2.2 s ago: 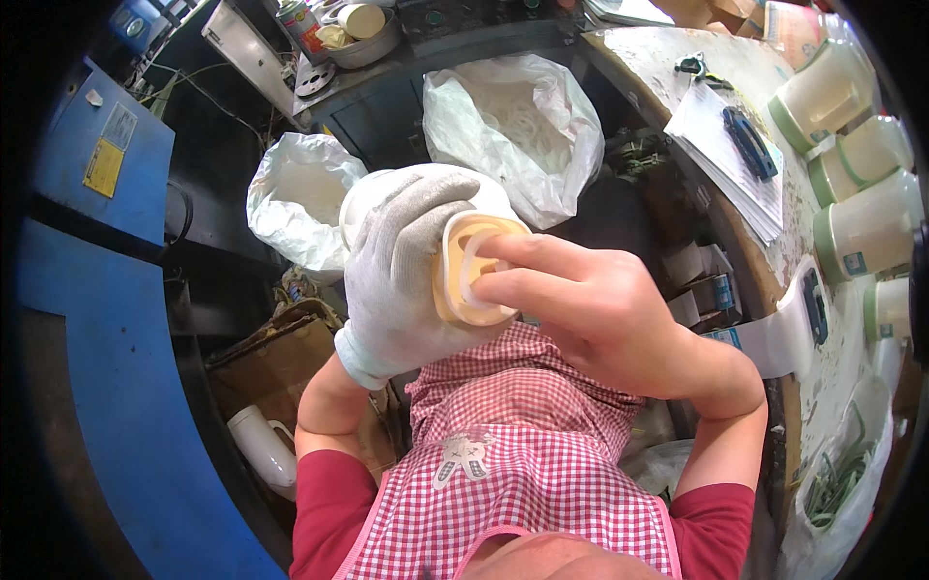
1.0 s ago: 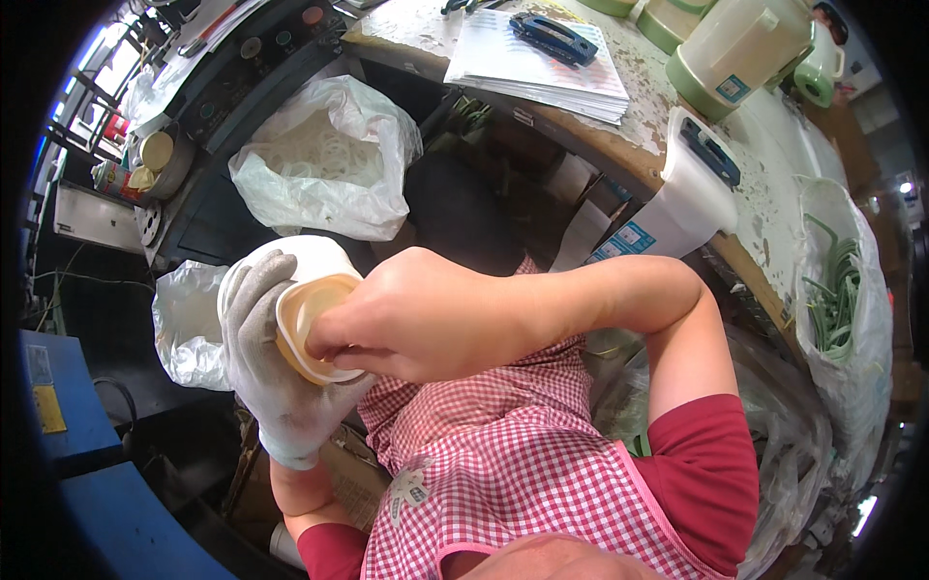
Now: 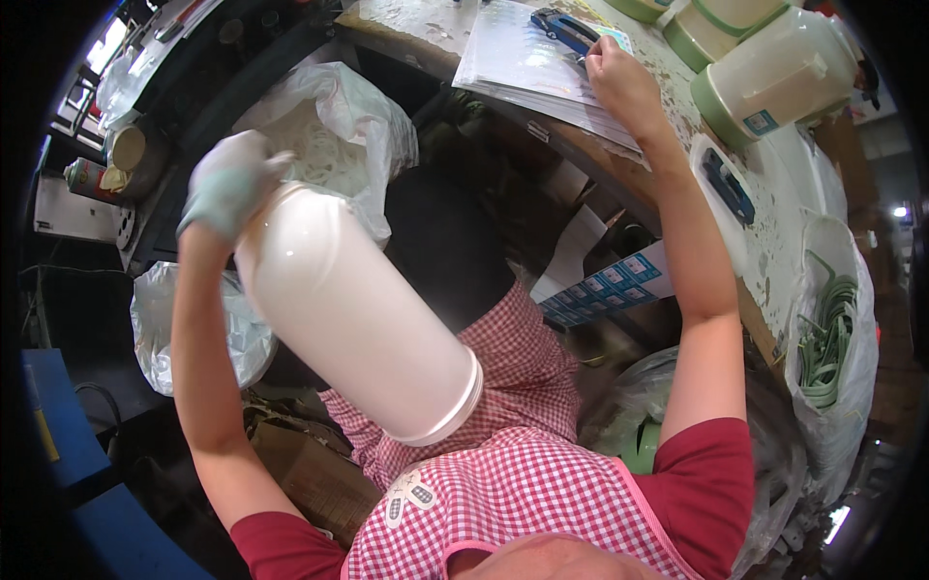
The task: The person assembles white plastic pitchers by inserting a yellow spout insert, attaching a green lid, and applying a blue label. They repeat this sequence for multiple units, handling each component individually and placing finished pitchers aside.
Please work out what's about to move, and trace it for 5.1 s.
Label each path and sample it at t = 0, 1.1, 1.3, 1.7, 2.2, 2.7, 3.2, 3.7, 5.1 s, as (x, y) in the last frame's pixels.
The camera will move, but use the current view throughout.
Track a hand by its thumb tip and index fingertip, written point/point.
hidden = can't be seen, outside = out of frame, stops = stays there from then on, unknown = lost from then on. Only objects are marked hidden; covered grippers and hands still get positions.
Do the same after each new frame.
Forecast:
white plastic pitcher body: (356, 316) (372, 320) (374, 315) (377, 315) (356, 322) (180, 223) (107, 243) hidden hidden
white plastic pitcher body: hidden hidden hidden hidden hidden hidden hidden (333, 244) (251, 264)
small blue logo sticker: hidden (358, 276) (357, 272) (352, 279) (331, 319) hidden hidden hidden hidden
black utility knife: hidden hidden hidden (398, 231) (586, 68) stops
left hand: (282, 161)/(261, 170) (306, 274)/(305, 231) (334, 268)/(308, 232) (330, 287)/(307, 231) (255, 155)/(264, 169) (179, 417)/(220, 347) (144, 424)/(198, 342) unknown
right hand: (577, 55)/(596, 52) (372, 265)/(409, 263) (371, 264)/(407, 256) (367, 258)/(398, 227) (565, 142)/(570, 156) outside unknown

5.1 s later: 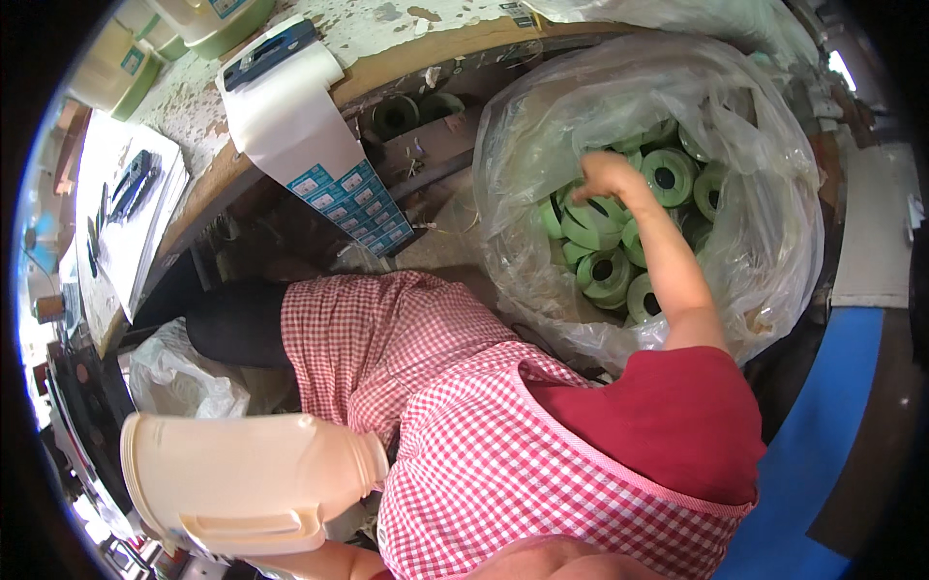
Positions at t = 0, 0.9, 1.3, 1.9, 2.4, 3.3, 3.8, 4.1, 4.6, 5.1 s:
white plastic pitcher body: (247, 478) (251, 520) (238, 555) (252, 565) (247, 501) (289, 469) (243, 423) (244, 456) (256, 469) (272, 474)
green round screw-on lid: (592, 220) (139, 488) (165, 527) (195, 529) (172, 476) (173, 502) (126, 383) (139, 353) (266, 389) hidden
green carrying handle: hidden hidden hidden hidden hidden hidden hidden hidden outside (138, 430)
left hand: (180, 478)/(177, 462) (191, 571)/(166, 522) outside/(158, 563) (266, 542)/(195, 557) (168, 491)/(165, 484) (228, 515)/(209, 473) (228, 465)/(206, 430) (287, 466)/(270, 457) (197, 472)/(191, 457) (209, 475)/(204, 450)
right hand: (581, 202)/(596, 190) (99, 447)/(111, 437) (103, 425)/(124, 468) (243, 530)/(156, 515) (201, 484)/(143, 469) (214, 516)/(149, 481) (159, 417)/(108, 343) outside outside (144, 385)/(143, 374)

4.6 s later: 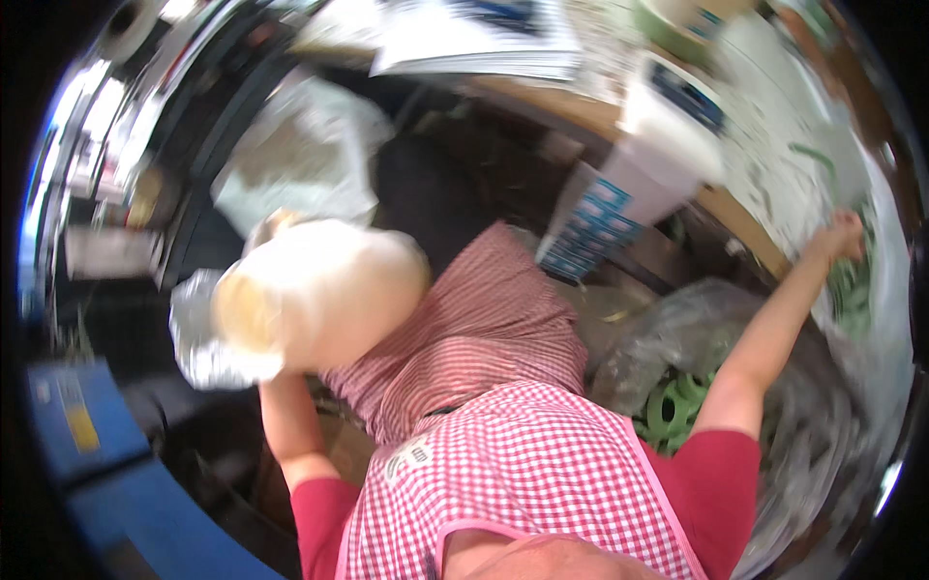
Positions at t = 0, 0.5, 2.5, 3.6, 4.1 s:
white plastic pitcher body: (319, 294) (340, 317) outside hidden hidden
white plastic pitcher body: (297, 533) (297, 533) (373, 513) (348, 239) (343, 245)
green round screw-on lid: (411, 261) hidden (615, 30) hidden hidden
green carrying handle: (827, 167) (275, 142) hidden hidden hidden
paper strip of blue labels: (602, 210) (602, 210) (602, 210) (607, 220) (626, 229)
left hand: (269, 233)/(274, 214) (276, 248)/(293, 225) (359, 486)/(356, 492) (292, 211)/(299, 189) (294, 208)/(296, 189)
right hand: (849, 211)/(852, 217) (353, 133)/(343, 119) unknown

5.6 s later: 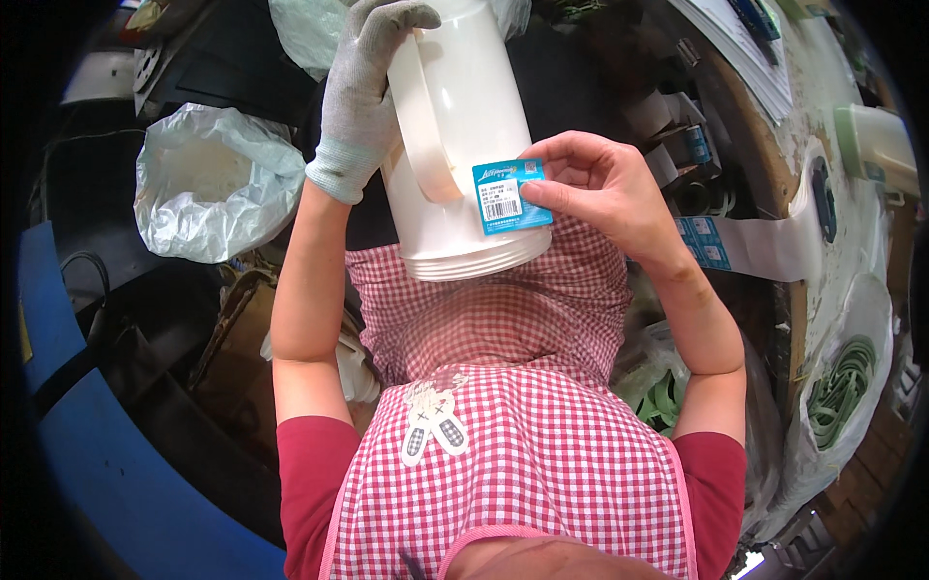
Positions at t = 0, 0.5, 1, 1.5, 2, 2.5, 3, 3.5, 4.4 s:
white plastic pitcher body: (457, 138) (459, 140) (536, 144) (612, 415) (188, 310) (174, 238) (224, 260) (270, 262) (173, 371)
translucent sealing ring: hidden hidden hidden hidden hidden hidden (552, 46) (458, 337) hidden
blue barcode label: (512, 196) (501, 194) (463, 206) (417, 223) (363, 245) hidden hidden hidden (350, 224)
left hand: (446, 71)/(434, 24) (444, 69)/(434, 20) (537, 301)/(581, 294) (606, 533)/(620, 3) (106, 371)/(83, 273) (190, 296)/(108, 253) (311, 260)/(154, 238) (411, 290)/(284, 210) (320, 309)/(220, 201)
right hand: (527, 191)/(521, 160) (532, 189)/(552, 140) (668, 27)/outside (643, 373)/(685, 287) unknown

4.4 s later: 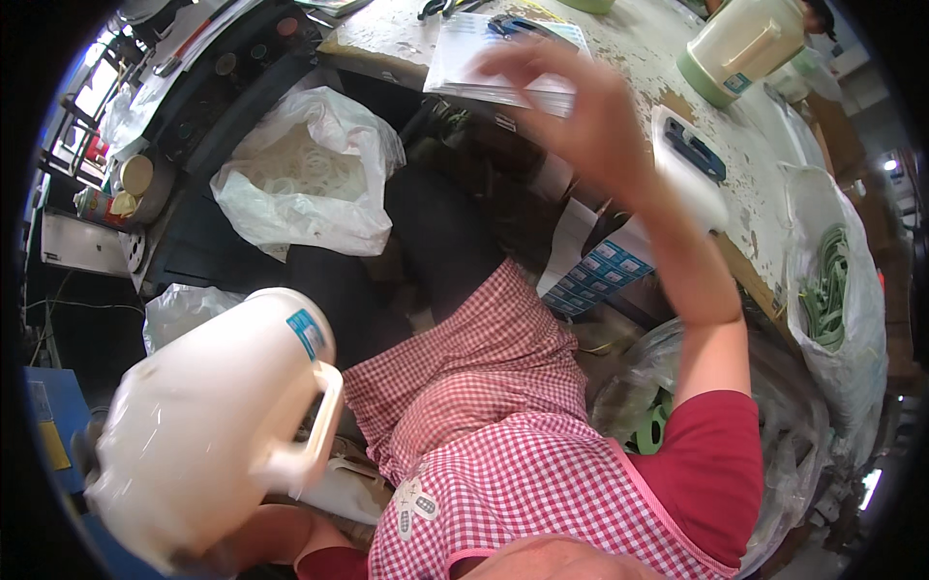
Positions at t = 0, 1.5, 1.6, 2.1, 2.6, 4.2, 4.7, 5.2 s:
white plastic pitcher body: hidden hidden hidden hidden hidden outside (370, 213) (356, 186)
white plastic pitcher body: (211, 420) (402, 302) (386, 292) (384, 295) (389, 294) (99, 169) hidden hidden
black utility knife: hidden hidden hidden hidden (411, 218) hidden (562, 83) (562, 83)
left hand: (298, 382)/(234, 326) (337, 145)/(326, 148) (308, 172)/(308, 166) (336, 255)/(321, 220) (343, 274)/(324, 224) (105, 256)/(150, 190) unknown
right hand: (516, 98)/(503, 74) (534, 44)/(560, 46) (513, 58)/(535, 64) (376, 246)/(401, 242) (388, 227)/(413, 206) unknown

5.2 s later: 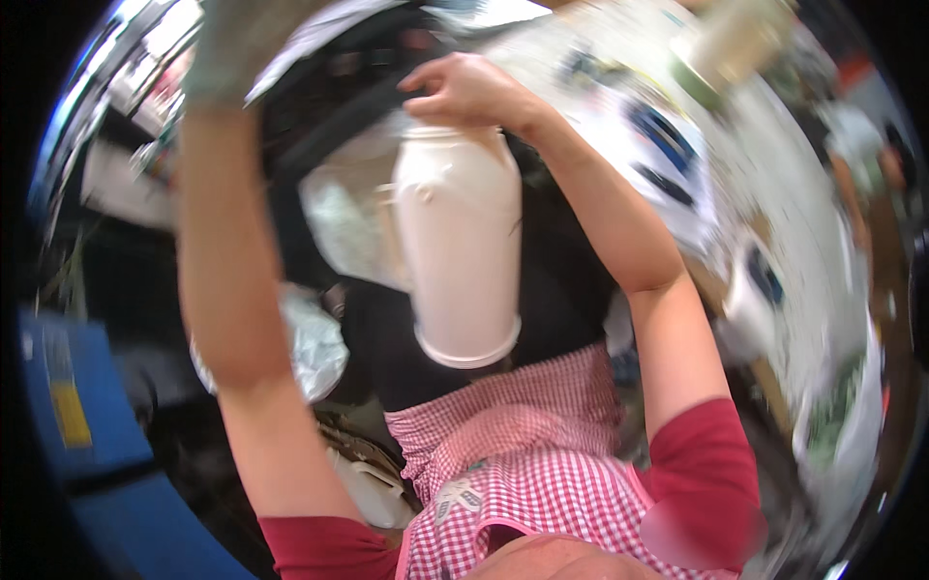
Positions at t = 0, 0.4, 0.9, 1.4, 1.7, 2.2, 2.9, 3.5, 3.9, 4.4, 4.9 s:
white plastic pitcher body: (462, 244) (515, 280) (452, 320) (530, 381) (491, 424) (484, 465) (486, 428) (490, 410) (510, 395) (542, 388) (384, 401)
green round screw-on lid: hidden hidden (692, 496) (730, 277) (472, 229) (464, 341) (468, 319) (465, 294) (509, 265) (539, 230) (490, 317)
left hand: outside (300, 216)/(284, 181) (417, 192)/(408, 155) (435, 279)/(449, 232) (333, 324)/(375, 262) (413, 392)/(344, 302) (473, 390)/(399, 303) (374, 259)/(416, 238) (401, 218)/(450, 211) (526, 319)/(507, 242) (460, 380)/(447, 330)
right hand: (429, 111)/(431, 89) (668, 385)/(713, 356) (694, 481)/(690, 492) (730, 362)/(778, 317) (632, 243)/(538, 187) (626, 304)/(504, 219) (488, 382)/(520, 305) (470, 337)/(486, 269) (536, 315)/(541, 215) (522, 278)/(562, 205) (820, 390)/(828, 378)

